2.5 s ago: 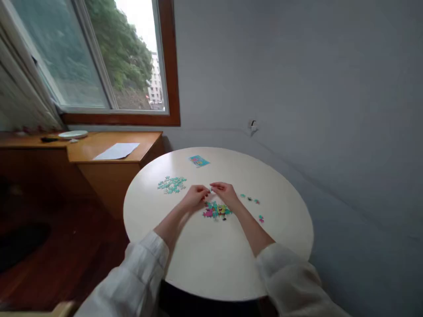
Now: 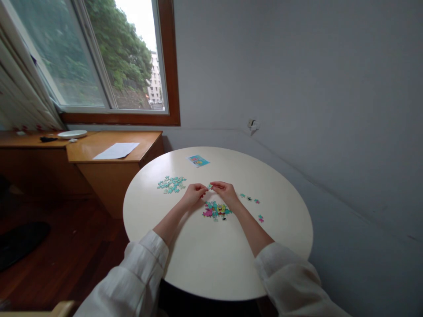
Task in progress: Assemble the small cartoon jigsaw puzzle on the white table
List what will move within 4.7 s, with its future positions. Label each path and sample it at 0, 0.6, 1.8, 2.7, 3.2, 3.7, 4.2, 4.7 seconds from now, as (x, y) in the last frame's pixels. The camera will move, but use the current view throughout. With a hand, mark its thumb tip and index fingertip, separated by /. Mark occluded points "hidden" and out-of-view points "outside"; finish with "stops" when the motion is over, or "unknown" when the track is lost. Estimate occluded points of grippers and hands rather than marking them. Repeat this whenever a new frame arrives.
teal jigsaw piece: (210, 187) (210, 189) (211, 190) (208, 197) (208, 198) stops
left hand: (209, 189)/(208, 192) (211, 191)/(208, 195) (207, 193)/(207, 196) (204, 196)/(205, 199) (206, 197)/(206, 200) (206, 201)/(208, 197) stops
right hand: (212, 187)/(210, 184) (211, 187)/(211, 188) (213, 187)/(212, 189) (210, 196)/(209, 198) stops

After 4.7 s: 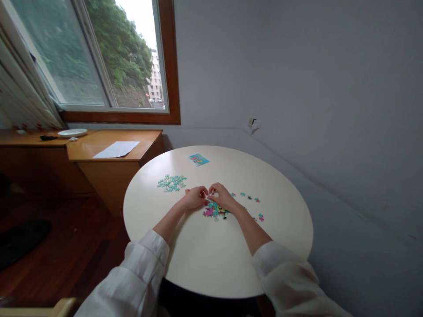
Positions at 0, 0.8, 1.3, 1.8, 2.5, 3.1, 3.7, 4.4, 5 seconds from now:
left hand: (207, 201)/(207, 197) (207, 200)/(208, 198) (206, 198)/(208, 197) (205, 198)/(208, 196) (205, 197)/(208, 196) (203, 194)/(206, 195) (201, 190)/(203, 195) stops
right hand: (209, 198)/(209, 195) (213, 190)/(214, 190) (214, 190)/(213, 189) (215, 190)/(213, 189) (216, 189)/(213, 188) (218, 189)/(214, 188) (216, 192)/(212, 192) (249, 187)/(248, 186) (242, 196)/(243, 193)

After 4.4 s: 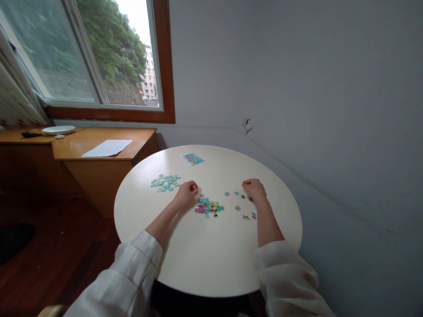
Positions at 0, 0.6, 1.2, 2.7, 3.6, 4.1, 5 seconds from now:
teal jigsaw piece: (237, 193) (237, 193) (237, 193) (206, 190) (206, 189) (205, 190) (204, 193)
left hand: (195, 191)/(198, 191) (194, 191)/(198, 192) (195, 192)/(198, 193) (204, 189)/(202, 193) (204, 188)/(203, 192) (203, 191)/(203, 194) (202, 192)/(202, 195)
right hand: (243, 185)/(242, 185) (236, 194)/(237, 192) (236, 194)/(238, 192) (206, 191)/(206, 188) (207, 190)/(207, 187) (207, 190)/(206, 187) (206, 191)/(206, 191)

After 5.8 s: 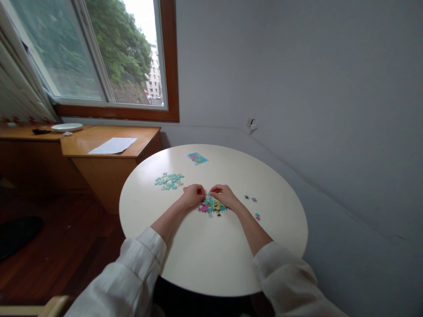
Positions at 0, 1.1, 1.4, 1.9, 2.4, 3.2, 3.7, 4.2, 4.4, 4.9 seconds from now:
right hand: (211, 194)/(210, 194) (210, 194)/(210, 194) (210, 194)/(210, 194) (210, 195)/(213, 191) (214, 188)/(216, 188) (222, 180)/(224, 181) (225, 179)/(226, 180) (230, 178)/(231, 179) (233, 177)/(234, 178) (243, 178)/(241, 177)

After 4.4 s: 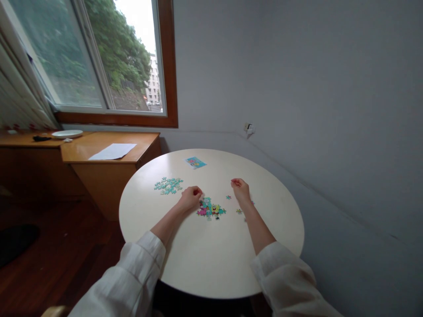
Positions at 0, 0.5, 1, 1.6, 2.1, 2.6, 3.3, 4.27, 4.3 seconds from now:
right hand: (231, 181)/(231, 182) (240, 182)/(238, 181) (246, 182)/(242, 180) (244, 181)/(240, 182) (246, 180)/(243, 181) (248, 181)/(249, 179) (250, 180)/(254, 182) (244, 180)/(249, 181) (244, 180)/(249, 180)

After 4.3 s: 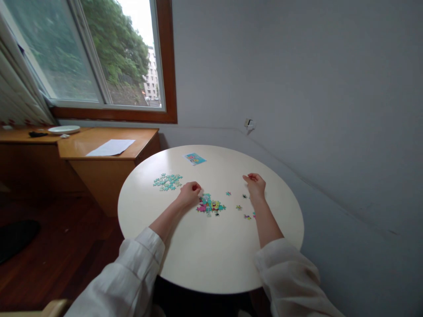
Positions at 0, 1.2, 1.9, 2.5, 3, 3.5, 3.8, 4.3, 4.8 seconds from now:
right hand: (244, 176)/(249, 176) (245, 172)/(250, 174) (251, 170)/(256, 175) (255, 168)/(259, 176) (260, 167)/(258, 179) (248, 171)/(251, 180) (242, 184)/(244, 188) (238, 181)/(237, 187) (236, 191)/(240, 191)

